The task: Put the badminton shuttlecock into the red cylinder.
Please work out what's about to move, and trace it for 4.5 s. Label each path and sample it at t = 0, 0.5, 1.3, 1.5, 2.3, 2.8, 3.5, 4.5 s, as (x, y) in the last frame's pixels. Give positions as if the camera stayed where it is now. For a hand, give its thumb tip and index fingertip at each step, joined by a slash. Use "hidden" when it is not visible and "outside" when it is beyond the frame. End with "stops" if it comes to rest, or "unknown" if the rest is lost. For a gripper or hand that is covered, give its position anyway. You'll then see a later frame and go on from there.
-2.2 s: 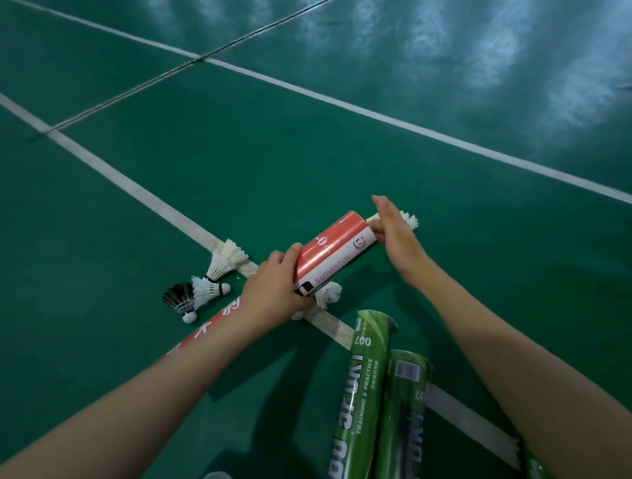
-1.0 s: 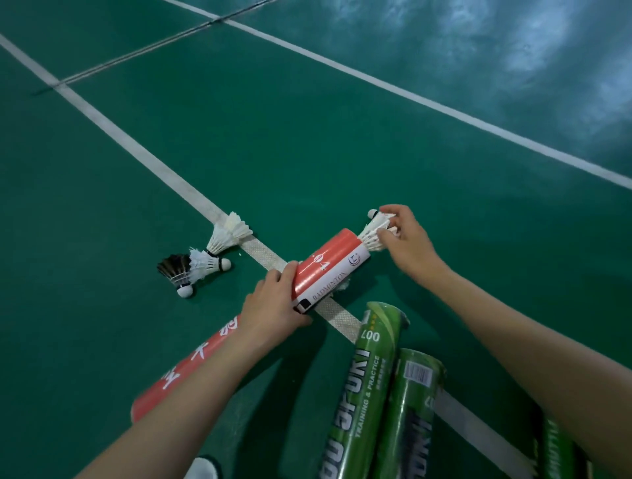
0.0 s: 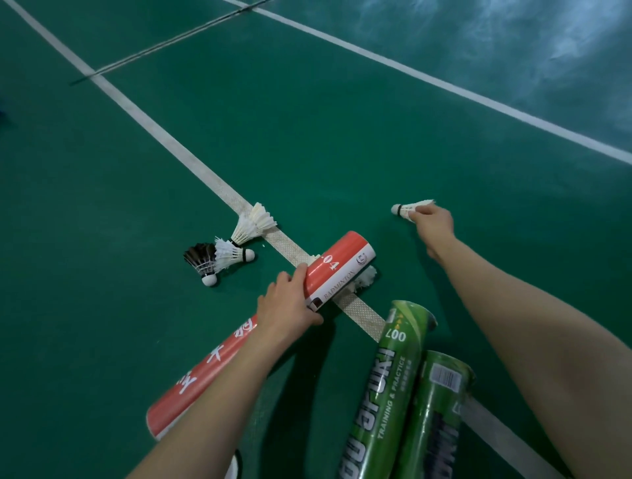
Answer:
red shuttlecock tube: (265, 331) (254, 332) (210, 362) (214, 356) (210, 349) (186, 374) (156, 389) (138, 408)
white shuttlecock: (412, 209) (354, 236) hidden hidden hidden hidden hidden hidden
white shuttlecock: (364, 278) (364, 278) (358, 258) (357, 239) hidden hidden hidden hidden
white shuttlecock: (325, 283) (325, 283) (325, 283) (325, 283) (325, 283) (316, 255) hidden hidden
white shuttlecock: (232, 255) (232, 255) (232, 255) (232, 255) (232, 255) (232, 255) (232, 255) (248, 254)
left hand: (325, 318)/(306, 262) (313, 320)/(293, 258) (280, 344)/(263, 284) (282, 340)/(265, 279) (274, 331)/(254, 271) (254, 349)/(231, 291) (223, 361)/(191, 303) (204, 375)/(171, 325)
right hand: (409, 212)/(410, 209) (358, 224)/(353, 219) (358, 247)/(363, 246) (367, 227)/(367, 222) (317, 223)/(316, 222) (320, 253)/(321, 238) (232, 244)/(232, 246) (244, 252)/(247, 252)

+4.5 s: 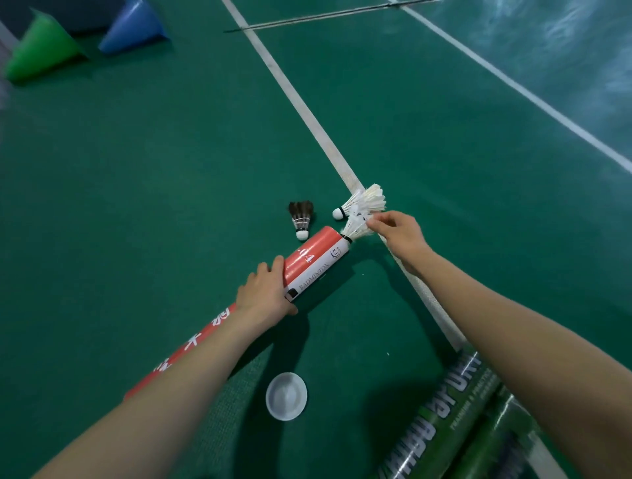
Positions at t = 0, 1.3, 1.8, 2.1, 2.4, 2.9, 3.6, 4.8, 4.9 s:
red shuttlecock tube: (242, 316) (251, 305) (252, 303) (250, 312) (247, 323) (251, 316) (253, 305) (249, 316) (245, 313)
white shuttlecock: (357, 226) (351, 240) (351, 241) (351, 241) (358, 254) (363, 245) hidden hidden hidden
white shuttlecock: (352, 206) (352, 206) (345, 221) (383, 250) (386, 276) (386, 276) (386, 276) (366, 255) (360, 251)
white shuttlecock: (372, 198) (371, 199) (369, 221) (402, 236) (414, 245) (406, 231) hidden hidden hidden
left hand: (299, 312)/(283, 260) (311, 296)/(295, 251) (308, 295)/(294, 251) (310, 303)/(298, 256) (309, 316)/(301, 266) (311, 315)/(303, 259) (310, 308)/(305, 251) (307, 318)/(304, 263) (303, 312)/(298, 259)
right hand: (366, 221)/(367, 222) (379, 208)/(380, 200) (378, 217)/(381, 207) (411, 231)/(409, 215) (429, 230)/(426, 217) (422, 221)/(418, 209) (363, 220)/(347, 235) (366, 229)/(359, 234) (361, 220)/(354, 224)

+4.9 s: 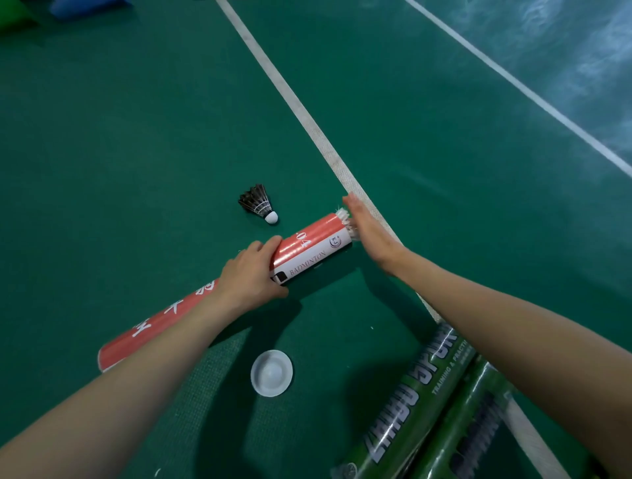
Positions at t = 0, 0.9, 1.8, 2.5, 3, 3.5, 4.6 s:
red shuttlecock tube: (229, 292) (188, 303) (250, 297) (221, 302) (165, 320) (175, 319) (275, 227)
white round tube lid: (272, 373) (272, 373) (272, 373) (272, 373) (272, 373) (297, 330) hidden
black shuttlecock: (259, 202) (248, 206) (372, 227) hidden hidden hidden hidden
left hand: (289, 289)/(283, 236) (225, 300)/(203, 260) (309, 303)/(306, 250) (280, 307)/(283, 252) (224, 327)/(229, 268) (233, 326)/(239, 268) (327, 245)/(327, 180)
right hand: (347, 192)/(339, 199) (266, 215)/(242, 187) (394, 193)/(375, 195) (330, 209)/(325, 219) (282, 370)/(273, 324) (302, 347)/(287, 331) (396, 152)/(377, 150)

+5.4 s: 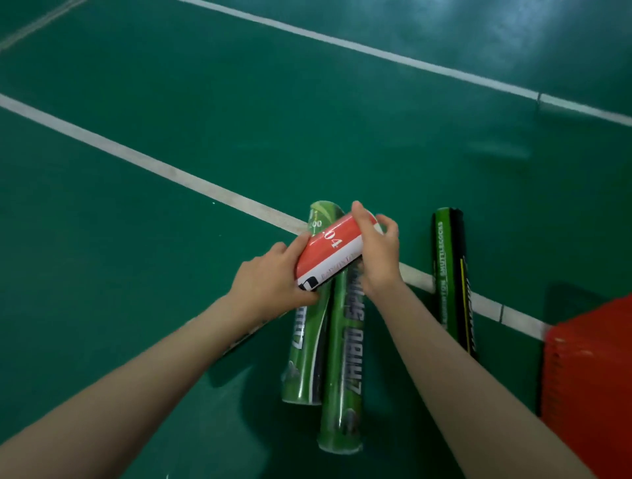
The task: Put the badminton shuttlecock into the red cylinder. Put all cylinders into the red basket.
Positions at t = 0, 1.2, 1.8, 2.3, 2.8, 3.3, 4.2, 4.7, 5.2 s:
red shuttlecock tube: (281, 284) (373, 339) (463, 391) outside outside outside (589, 469) outside outside
black and green tube: (452, 281) (446, 290) (560, 303) outside outside outside outside outside outside
left hand: (320, 292)/(311, 225) (401, 386)/(368, 327) outside/(456, 374) outside outside outside outside/(582, 446) outside (426, 463)/(421, 417)
right hand: (350, 206)/(363, 215) (427, 373)/(477, 345) (596, 454)/outside outside outside outside outside outside outside/(540, 469)

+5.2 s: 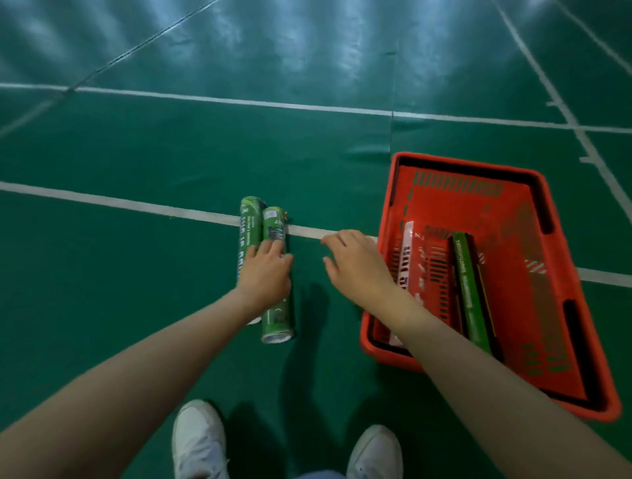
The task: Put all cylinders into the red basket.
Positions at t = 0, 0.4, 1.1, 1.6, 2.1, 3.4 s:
green Zhibo Sport tube: (250, 247) (250, 247) (245, 251) (270, 211) (409, 197) (430, 275)
green Zhibo Sport tube with barcode: (276, 275) (276, 275) (277, 266) (321, 205) (498, 228) (454, 296)
left hand: (294, 272)/(293, 258) (242, 298)/(224, 296) (247, 273)/(240, 290) (284, 227)/(279, 241) (432, 232)/(399, 240) (447, 303)/(405, 288)
right hand: (330, 258)/(330, 242) (259, 303)/(281, 267) (267, 298)/(293, 275) (314, 243)/(339, 212) (481, 277)/(522, 242) (478, 302)/(472, 305)

